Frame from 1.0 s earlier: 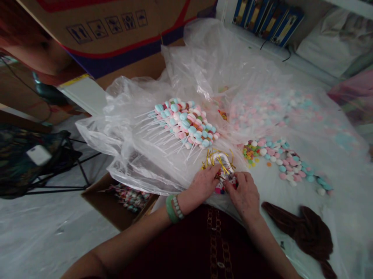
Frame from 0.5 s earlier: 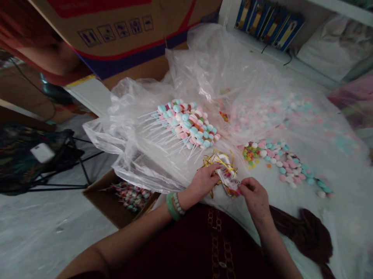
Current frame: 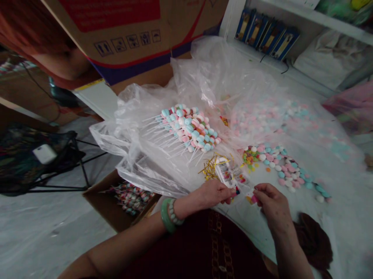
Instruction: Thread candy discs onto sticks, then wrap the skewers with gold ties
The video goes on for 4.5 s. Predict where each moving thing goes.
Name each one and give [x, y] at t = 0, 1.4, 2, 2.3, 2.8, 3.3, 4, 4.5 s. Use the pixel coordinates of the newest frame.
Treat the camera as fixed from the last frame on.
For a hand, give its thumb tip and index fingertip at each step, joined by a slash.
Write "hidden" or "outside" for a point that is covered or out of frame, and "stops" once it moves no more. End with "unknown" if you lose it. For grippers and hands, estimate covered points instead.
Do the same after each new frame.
printed clear candy wrapper: [233, 188] [163, 158] [183, 154] [210, 154] [215, 159] [222, 167] [209, 146] [210, 144]
pastel candy skewer: hidden hidden [219, 130] [234, 144] [226, 144] [233, 141] [235, 159] [227, 163]
left hand: [234, 191]/[230, 203] [158, 151]/[159, 150] [181, 146]/[183, 148] [210, 147]/[210, 148] [216, 148]/[213, 149] [226, 156]/[224, 160] [204, 142]/[207, 144] [203, 139]/[207, 143]
right hand: [254, 191]/[255, 191] [173, 138]/[176, 139] [216, 154]/[216, 158] [225, 169]/[226, 171] [224, 166]/[224, 170] [231, 162]/[229, 166] [243, 183]/[241, 184] [239, 186]/[235, 186]

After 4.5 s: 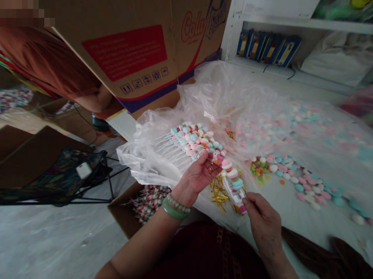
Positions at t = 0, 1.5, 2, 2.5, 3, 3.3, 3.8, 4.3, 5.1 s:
printed clear candy wrapper: [214, 157] [211, 161] [211, 162] [212, 161] [209, 158] [209, 159] [209, 161] [211, 162] [214, 166]
pastel candy skewer: [233, 175] [224, 177] [222, 179] [220, 175] [217, 174] [216, 174] [218, 173] [218, 171] [215, 167]
left hand: [207, 153]/[211, 156] [220, 162]/[219, 162] [219, 163]/[221, 165] [216, 160]/[217, 165] [212, 158]/[215, 159] [211, 160]/[214, 163] [212, 160]/[215, 162] [211, 160]/[216, 165] [215, 163]/[223, 169]
right hand: [246, 201]/[243, 200] [239, 202]/[236, 204] [235, 203]/[232, 207] [234, 199]/[228, 193] [227, 195]/[227, 201] [227, 195]/[224, 199] [228, 192]/[228, 198] [233, 194]/[228, 194] [220, 182]/[218, 188]

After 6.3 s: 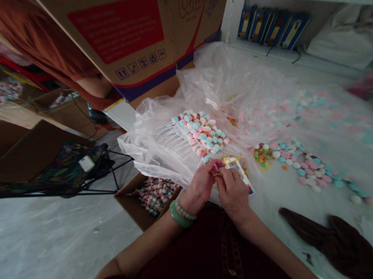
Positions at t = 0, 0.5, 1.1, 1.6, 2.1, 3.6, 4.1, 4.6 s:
printed clear candy wrapper: [209, 161] [217, 161] [227, 163] [214, 155] [228, 155] [208, 199] [169, 198] hidden
pastel candy skewer: [209, 161] [217, 161] [227, 163] [214, 155] [228, 155] [208, 197] [170, 198] hidden
gold twist tie: hidden hidden hidden hidden [222, 165] [216, 181] [184, 201] hidden
left hand: [217, 160]/[222, 165] [228, 171]/[232, 170] [224, 175]/[220, 183] [211, 164]/[210, 168] [228, 165]/[223, 172] [207, 169]/[221, 193] [170, 203]/[178, 193] unknown
right hand: [218, 177]/[216, 170] [224, 174]/[222, 172] [225, 165]/[235, 159] [238, 159]/[236, 161] [232, 169]/[228, 172] [218, 181]/[220, 177] [187, 193]/[190, 200] [238, 169]/[238, 169]

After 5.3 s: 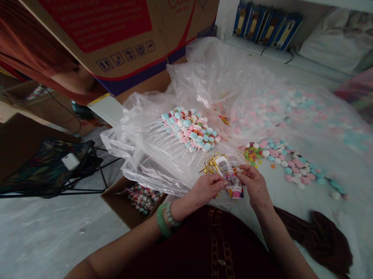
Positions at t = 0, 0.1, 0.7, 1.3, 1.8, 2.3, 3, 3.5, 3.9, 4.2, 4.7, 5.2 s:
printed clear candy wrapper: [234, 183] [234, 183] [208, 179] [154, 167] [182, 153] [193, 147] [189, 149] [190, 150] [191, 151] [193, 152] [194, 154] [196, 156]
pastel candy skewer: hidden hidden hidden [202, 141] [215, 158] [210, 163] [209, 166] [209, 165] [210, 167] [209, 167] stops
left hand: [228, 183]/[226, 190] [233, 181]/[230, 188] [210, 174]/[214, 178] [166, 157]/[168, 160] [186, 144]/[186, 144] [188, 140]/[191, 139] [191, 142]/[196, 144] [191, 145]/[195, 147] [196, 148]/[201, 152] [199, 152]/[203, 152] [199, 154]/[202, 156] [200, 155]/[202, 162]
right hand: [237, 173]/[239, 168] [236, 174]/[238, 169] [224, 166]/[221, 166] [198, 156]/[199, 160] [225, 188]/[224, 189] [224, 192]/[222, 196] [228, 191]/[225, 191] [227, 192]/[224, 193] [227, 191]/[224, 193] [224, 190]/[223, 193] [220, 192]/[218, 195] [220, 191]/[218, 194]

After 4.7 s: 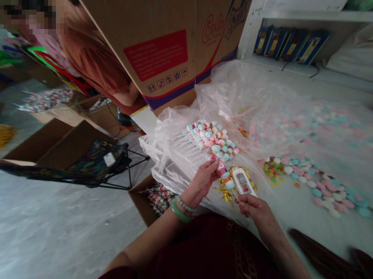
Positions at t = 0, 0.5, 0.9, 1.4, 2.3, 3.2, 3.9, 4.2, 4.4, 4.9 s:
printed clear candy wrapper: [216, 162] [218, 164] [218, 163] [217, 164] [218, 165] [222, 166] [223, 166] [220, 163] [219, 161] [226, 167]
left hand: [220, 162]/[222, 165] [221, 163]/[222, 170] [222, 162]/[223, 170] [219, 162]/[221, 168] [220, 162]/[222, 162] [224, 167]/[226, 168] [224, 165]/[227, 165] [220, 160]/[221, 158] [218, 158]/[220, 157] [227, 162]/[227, 160]
right hand: [239, 202]/[236, 206] [239, 201]/[236, 204] [243, 196]/[240, 198] [240, 199]/[237, 198] [239, 196]/[237, 200] [241, 193]/[237, 195] [238, 192]/[235, 197] [238, 191]/[235, 197] [237, 192]/[233, 196] [235, 191]/[232, 193]

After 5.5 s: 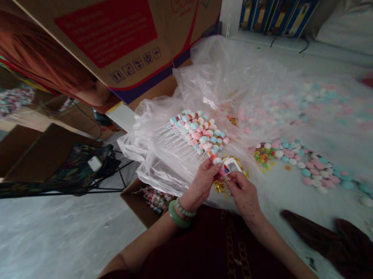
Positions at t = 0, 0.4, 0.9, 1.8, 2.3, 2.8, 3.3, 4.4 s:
printed clear candy wrapper: [217, 162] [212, 160] [205, 158] [218, 160] [214, 158] [225, 163] [225, 163] [208, 197]
pastel candy skewer: [217, 163] [212, 160] [205, 158] [218, 160] [214, 158] [225, 163] [225, 163] [208, 197]
gold twist tie: hidden hidden hidden hidden [235, 157] [221, 174] [219, 176] [217, 181]
left hand: [223, 163]/[221, 163] [224, 167]/[227, 171] [222, 165]/[227, 168] [214, 171]/[212, 179] [211, 169]/[211, 174] [223, 175]/[219, 183] [221, 174]/[215, 182] [210, 174]/[222, 200]
right hand: [228, 182]/[226, 179] [228, 180]/[222, 178] [222, 175]/[219, 179] [236, 157]/[233, 159] [240, 159]/[237, 159] [224, 177]/[221, 181] [219, 179]/[220, 177] [221, 180]/[221, 179]

